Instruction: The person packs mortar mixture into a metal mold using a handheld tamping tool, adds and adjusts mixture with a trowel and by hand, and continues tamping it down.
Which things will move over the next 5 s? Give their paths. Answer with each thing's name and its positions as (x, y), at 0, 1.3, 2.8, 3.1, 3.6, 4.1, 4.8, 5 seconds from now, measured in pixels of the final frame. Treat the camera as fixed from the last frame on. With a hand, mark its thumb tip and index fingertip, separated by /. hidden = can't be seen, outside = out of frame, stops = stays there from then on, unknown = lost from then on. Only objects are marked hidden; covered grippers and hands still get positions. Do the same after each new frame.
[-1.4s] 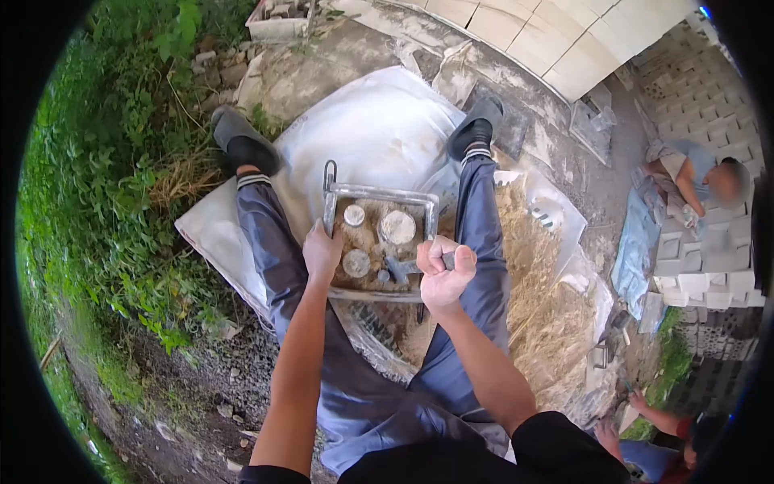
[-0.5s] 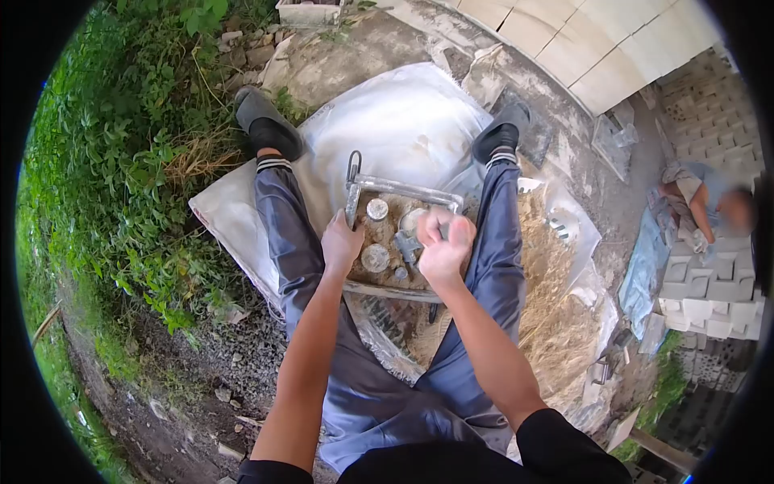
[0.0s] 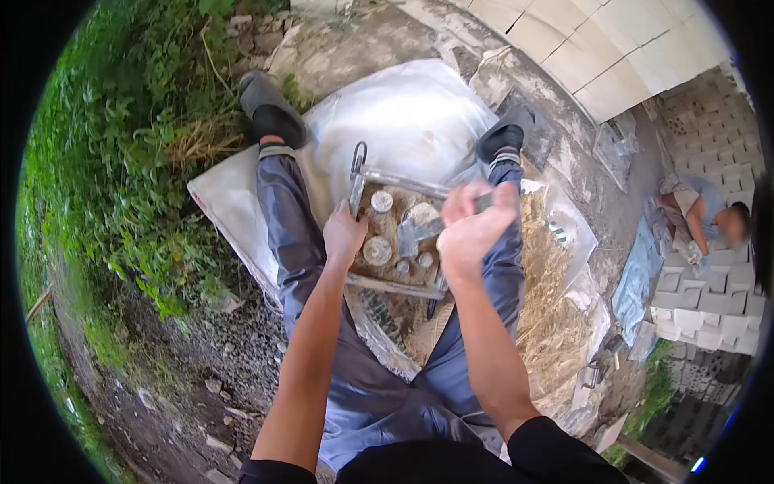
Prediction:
metal T-shaped tamping tool: (433, 226) (423, 257) (448, 298) (435, 300) (421, 298) (387, 294) (365, 292) (356, 291)
left hand: (362, 216)/(349, 211) (364, 215)/(350, 211) (394, 273)/(397, 265) (398, 263)/(401, 256) (344, 208)/(341, 203) (352, 204)/(358, 205) (351, 200)/(357, 201) (353, 199)/(362, 200)
right hand: (494, 180)/(472, 217) (502, 240)/(466, 266) (504, 282)/(492, 309) (516, 294)/(481, 314) (468, 294)/(454, 316) (434, 274)/(421, 299) (416, 260)/(394, 288) (377, 292)/(384, 313)

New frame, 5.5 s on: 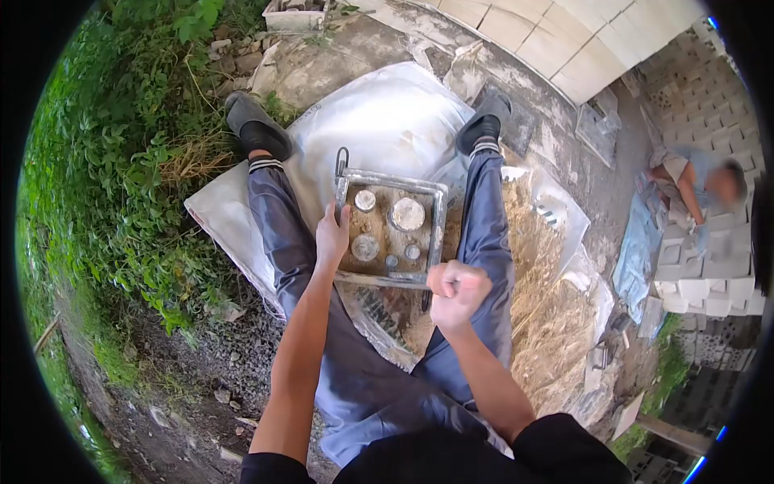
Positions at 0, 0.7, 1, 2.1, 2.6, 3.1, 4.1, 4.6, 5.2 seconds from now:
metal T-shaped tamping tool: (420, 277) (447, 272) (434, 276) (438, 240) (448, 197) (460, 221) (438, 267) (437, 230) (461, 214)
right hand: (468, 272)/(452, 296) (487, 260)/(472, 286) (454, 259)/(451, 283) (462, 197)/(457, 231) (475, 155)/(463, 185) (508, 177)/(496, 211) (477, 244)/(471, 272) (500, 184)/(469, 203) (521, 189)/(501, 205)

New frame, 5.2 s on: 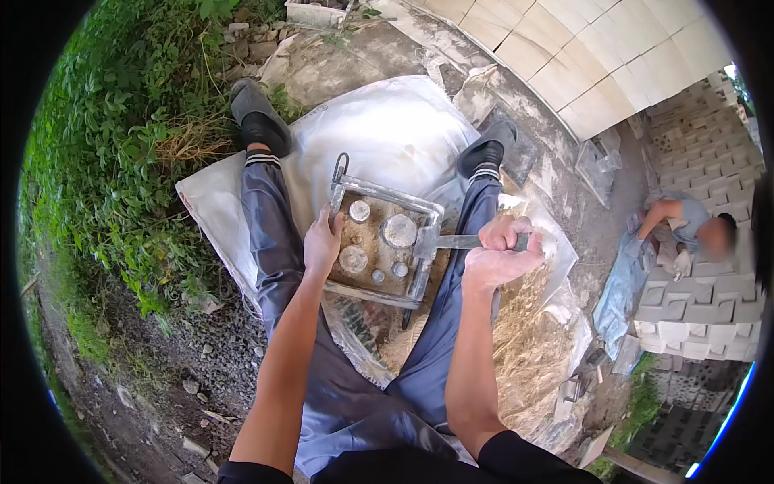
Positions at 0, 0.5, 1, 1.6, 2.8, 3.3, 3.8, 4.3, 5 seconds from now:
metal T-shaped tamping tool: (460, 242) (424, 201) (401, 176) (354, 162) (390, 203) (385, 201) (389, 213) (359, 217) (354, 227)
left hand: (341, 215)/(326, 208) (340, 215)/(327, 207) (331, 206)/(331, 213) (330, 207)/(330, 217) stops
right hand: (523, 226)/(501, 239) (465, 163)/(451, 193) (447, 139)/(433, 173) (395, 140)/(392, 173) (443, 163)/(425, 191) (435, 161)/(412, 189) (422, 176)/(414, 202) (444, 188)/(400, 197) (410, 202)/(400, 226)

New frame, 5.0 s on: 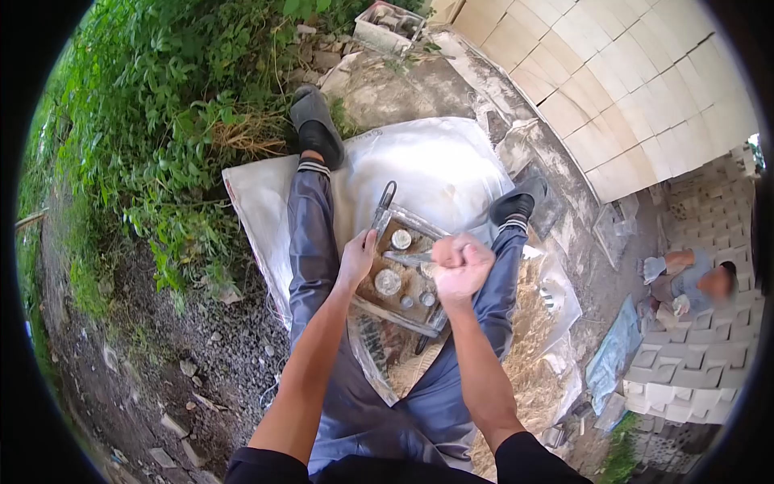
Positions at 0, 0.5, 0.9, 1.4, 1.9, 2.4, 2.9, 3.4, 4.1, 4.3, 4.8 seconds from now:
metal T-shaped tamping tool: (422, 258) (430, 254) (424, 259) (437, 254) (452, 263) (446, 271) (419, 268) (415, 267) (448, 258) (428, 258) (443, 244)
right hand: (477, 247)/(458, 264) (493, 227)/(479, 253) (472, 226)/(463, 252) (488, 212)/(479, 240) (504, 233)/(493, 263) (518, 264)/(500, 292) (459, 271)/(448, 289) (463, 251)/(456, 274) (502, 224)/(494, 256) (465, 232)/(459, 260) (480, 183)/(477, 222)

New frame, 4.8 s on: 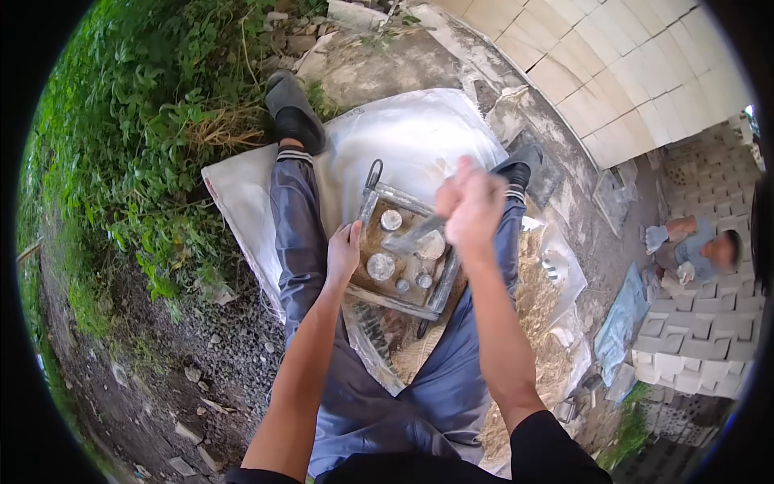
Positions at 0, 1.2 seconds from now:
metal T-shaped tamping tool: (428, 225) (403, 240)
right hand: (466, 153)/(466, 198) (433, 235)/(439, 261)

